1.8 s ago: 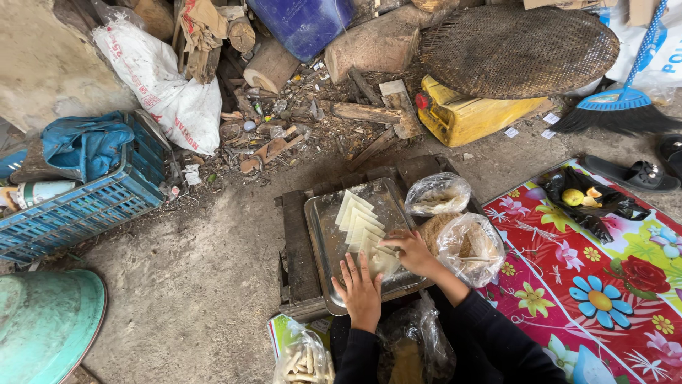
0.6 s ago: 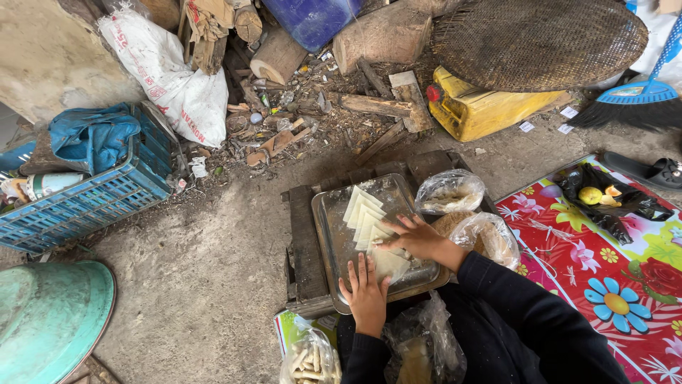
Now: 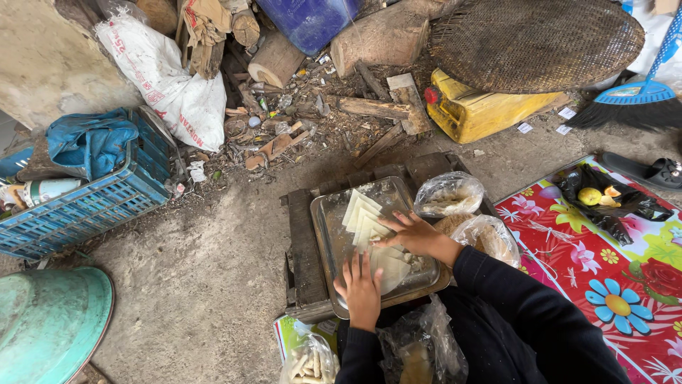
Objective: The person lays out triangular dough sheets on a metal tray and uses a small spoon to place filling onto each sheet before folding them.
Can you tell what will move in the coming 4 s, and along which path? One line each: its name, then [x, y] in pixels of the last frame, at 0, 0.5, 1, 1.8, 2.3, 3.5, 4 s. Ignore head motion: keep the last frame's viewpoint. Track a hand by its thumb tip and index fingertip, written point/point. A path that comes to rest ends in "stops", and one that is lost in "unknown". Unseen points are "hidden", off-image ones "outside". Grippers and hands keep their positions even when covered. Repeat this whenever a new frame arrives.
left hand: [380, 270]/[364, 252] [377, 252]/[363, 235] [370, 242]/[362, 237] [364, 238]/[362, 234] [363, 238]/[362, 234] [364, 242]/[359, 230] [377, 274]/[369, 256]
right hand: [409, 237]/[375, 246] [407, 225]/[375, 237] [394, 214]/[366, 226] [387, 199]/[355, 208] [384, 191]/[351, 195] [430, 272]/[415, 248] [399, 268]/[382, 252]

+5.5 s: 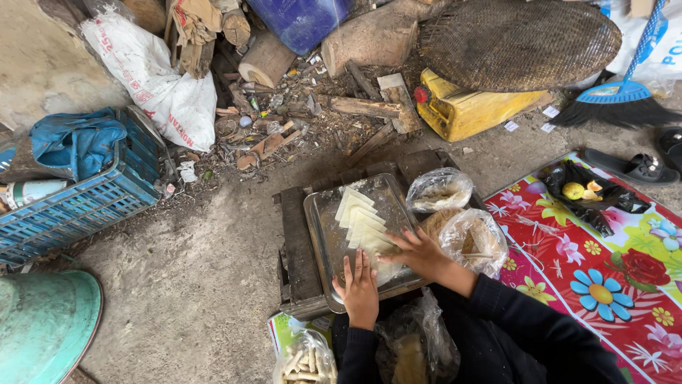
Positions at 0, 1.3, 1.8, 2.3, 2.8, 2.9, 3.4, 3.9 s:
left hand: [373, 271]/[363, 255] [373, 269]/[364, 251] [373, 268]/[365, 249] [375, 270]/[366, 250] [371, 272]/[363, 251] [372, 273]/[365, 260] [383, 291]/[372, 269] [369, 281]/[368, 276]
right hand: [414, 256]/[380, 260] [385, 204]/[354, 214] [378, 190]/[348, 195] [383, 202]/[370, 182] [431, 292]/[417, 258] [430, 288]/[415, 257] [483, 250]/[489, 247] [483, 251]/[483, 250]

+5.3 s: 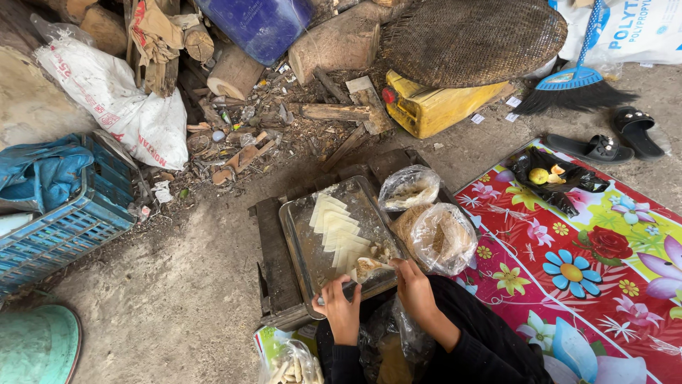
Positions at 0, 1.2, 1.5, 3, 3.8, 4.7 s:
small white spoon: [377, 266] [446, 249] [441, 244] hidden hidden hidden
triangular dough sheet: [363, 271] [358, 268] [357, 268] [351, 259] [348, 257] [347, 255]
left hand: [360, 286]/[348, 280] [363, 286]/[356, 276] [357, 285]/[356, 280] [354, 272]/[354, 268] [349, 267]/[351, 266] [353, 264]/[351, 258]
right hand: [398, 269]/[394, 262] [453, 256]/[470, 239] [392, 292]/[388, 284] [360, 266]/[361, 264] [359, 267]/[361, 265] [365, 258]/[361, 254]

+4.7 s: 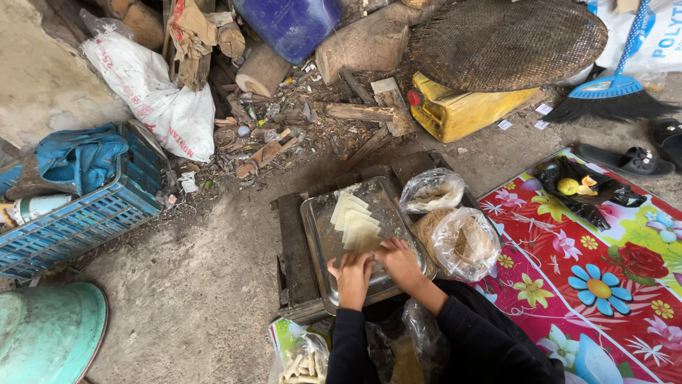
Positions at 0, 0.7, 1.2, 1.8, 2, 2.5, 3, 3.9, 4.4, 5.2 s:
small white spoon: hidden hidden [465, 243] [469, 257] [467, 259] [473, 254] [472, 255] [466, 256] [479, 255] [475, 253]
triangular dough sheet: [367, 254] [366, 251] [347, 253] outside outside hidden hidden hidden hidden hidden
triangular dough sheet: hidden hidden [352, 284] [352, 284] [352, 284] [352, 284] [352, 284] [352, 284] [355, 277] [353, 253]
triangular dough sheet: hidden hidden hidden [368, 266] [368, 266] [368, 266] [368, 266] [368, 266] [368, 266] [363, 250]
left hand: [372, 263]/[370, 257] [369, 261]/[365, 252] [366, 252]/[364, 248] [308, 379]/[306, 378] outside [297, 382]/[292, 377] [297, 365]/[295, 360] [313, 346]/[311, 334] [352, 288]/[346, 270] [346, 240]/[335, 231]
right hand: [384, 258]/[380, 254] [380, 254]/[375, 248] [460, 253]/[470, 240] [470, 271]/[474, 263] [478, 265]/[480, 261] [488, 263]/[483, 260] [489, 267]/[485, 258] [478, 257]/[474, 254] [515, 264]/[507, 260] [513, 265]/[505, 260]

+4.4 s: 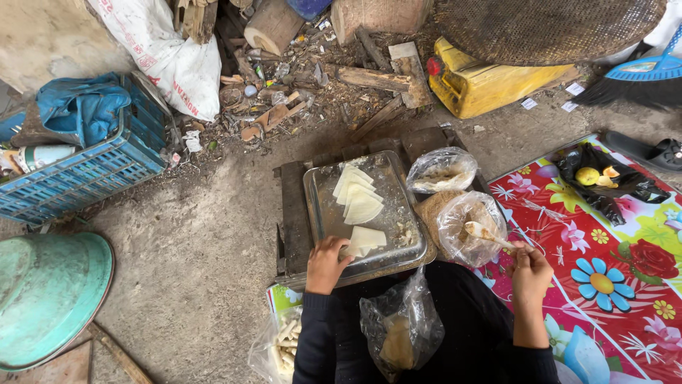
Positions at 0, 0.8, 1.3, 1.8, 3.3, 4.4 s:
small white spoon: [486, 236] [482, 233] [473, 237] [386, 236] [460, 227] [470, 227]
triangular dough sheet: [357, 247] [357, 224] [360, 228] [356, 233] [356, 247] [352, 247]
triangular dough sheet: [370, 237] [367, 222] [369, 227] [362, 230] stops
left hand: [353, 257]/[348, 240] [351, 210]/[340, 200] [349, 238]/[345, 232] [349, 243]/[346, 240] [350, 271]/[346, 256] [348, 262]/[344, 255]
right hand: [522, 247]/[515, 243] [520, 248]/[512, 243] [508, 250]/[501, 245] [420, 236]/[411, 236] [482, 235]/[482, 229] [357, 264]/[353, 252]

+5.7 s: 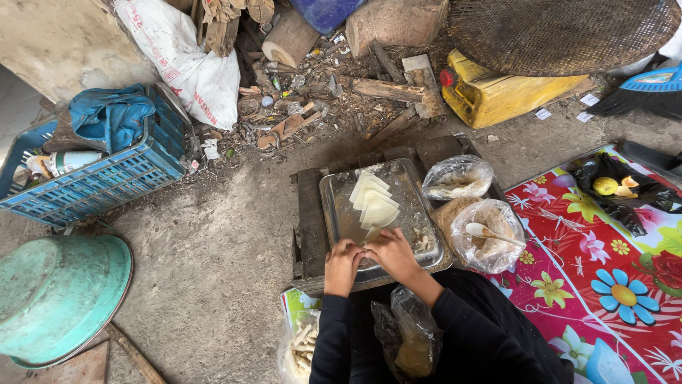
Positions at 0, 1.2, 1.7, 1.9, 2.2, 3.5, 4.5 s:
triangular dough sheet: [375, 234] [375, 234] [375, 234] [375, 234] [375, 234] [382, 228] [388, 223]
right hand: [367, 255]/[369, 248] [372, 260]/[368, 256] [377, 256]/[372, 254] [373, 259]/[372, 256] [373, 255]/[373, 252] [393, 221]/[390, 216] [367, 259]/[368, 257]

